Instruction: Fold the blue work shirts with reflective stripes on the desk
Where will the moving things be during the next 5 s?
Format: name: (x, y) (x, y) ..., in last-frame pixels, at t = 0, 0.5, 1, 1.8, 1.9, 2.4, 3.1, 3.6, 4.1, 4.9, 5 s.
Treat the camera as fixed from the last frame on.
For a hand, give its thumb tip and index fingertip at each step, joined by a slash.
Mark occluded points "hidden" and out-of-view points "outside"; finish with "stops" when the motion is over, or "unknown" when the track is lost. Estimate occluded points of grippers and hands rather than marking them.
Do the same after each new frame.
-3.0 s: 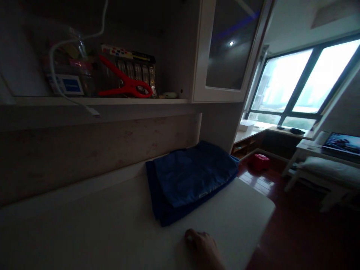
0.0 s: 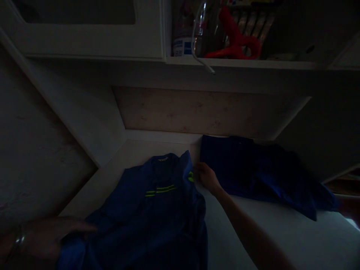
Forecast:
blue work shirt with two thin stripes: (155, 218) (152, 207) (148, 185) (139, 194) (138, 195) (136, 205) (141, 196) (151, 180) (154, 178) (149, 180) (149, 180)
navy work shirt with wide reflective stripe: (259, 173) (259, 173) (259, 173) (259, 173) (259, 173) (259, 173) (259, 173) (259, 173) (250, 172) (248, 170) (243, 175)
right hand: (201, 172)/(195, 165) (168, 192)/(168, 181) (196, 149)/(195, 147) (151, 240)/(142, 244) (162, 263)/(148, 262) (148, 190)/(145, 183) (148, 182)/(149, 174) (150, 178)/(149, 170) (214, 143)/(216, 137) (246, 182)/(242, 177) (264, 214)/(255, 206)

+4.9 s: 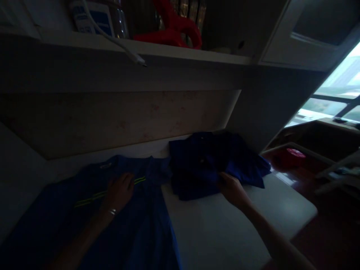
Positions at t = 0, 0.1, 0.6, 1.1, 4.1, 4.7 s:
navy work shirt with wide reflective stripe: (214, 164) (212, 170) (226, 204) (229, 213) (48, 239) (90, 226)
left hand: (132, 182)/(135, 176) (154, 195)/(155, 188) (217, 242)/(215, 221) (214, 230)/(215, 233) unknown
right hand: (216, 181)/(212, 176) (237, 211)/(228, 203) (264, 244)/(255, 230) (270, 191)/(262, 195) (135, 160)/(142, 150) (160, 164)/(158, 166)

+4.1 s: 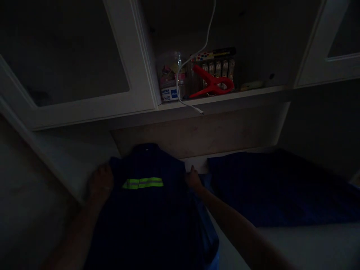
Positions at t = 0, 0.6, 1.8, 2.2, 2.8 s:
navy work shirt with wide reflective stripe: (143, 214) (159, 217) (165, 195) (170, 205) (170, 205)
dark blue work shirt with wide reflective stripe: (276, 187) (276, 187) (279, 190) (289, 212) (347, 265)
right hand: (182, 173)/(187, 165) (202, 180)/(200, 182) (225, 166)/(227, 163) outside outside

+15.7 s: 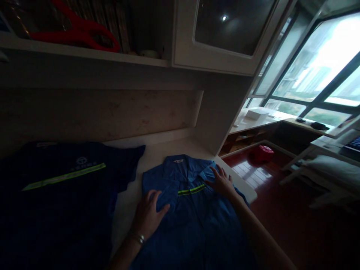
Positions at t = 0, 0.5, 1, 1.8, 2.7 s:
light blue work shirt with green-black stripe: (194, 218) (192, 222) outside (41, 219) outside
left hand: (167, 207)/(162, 196) (149, 215)/(150, 202) outside outside outside
right hand: (207, 180)/(209, 173) (218, 188)/(218, 187) (153, 164)/(157, 152) (108, 158)/(118, 153) outside/(74, 264)

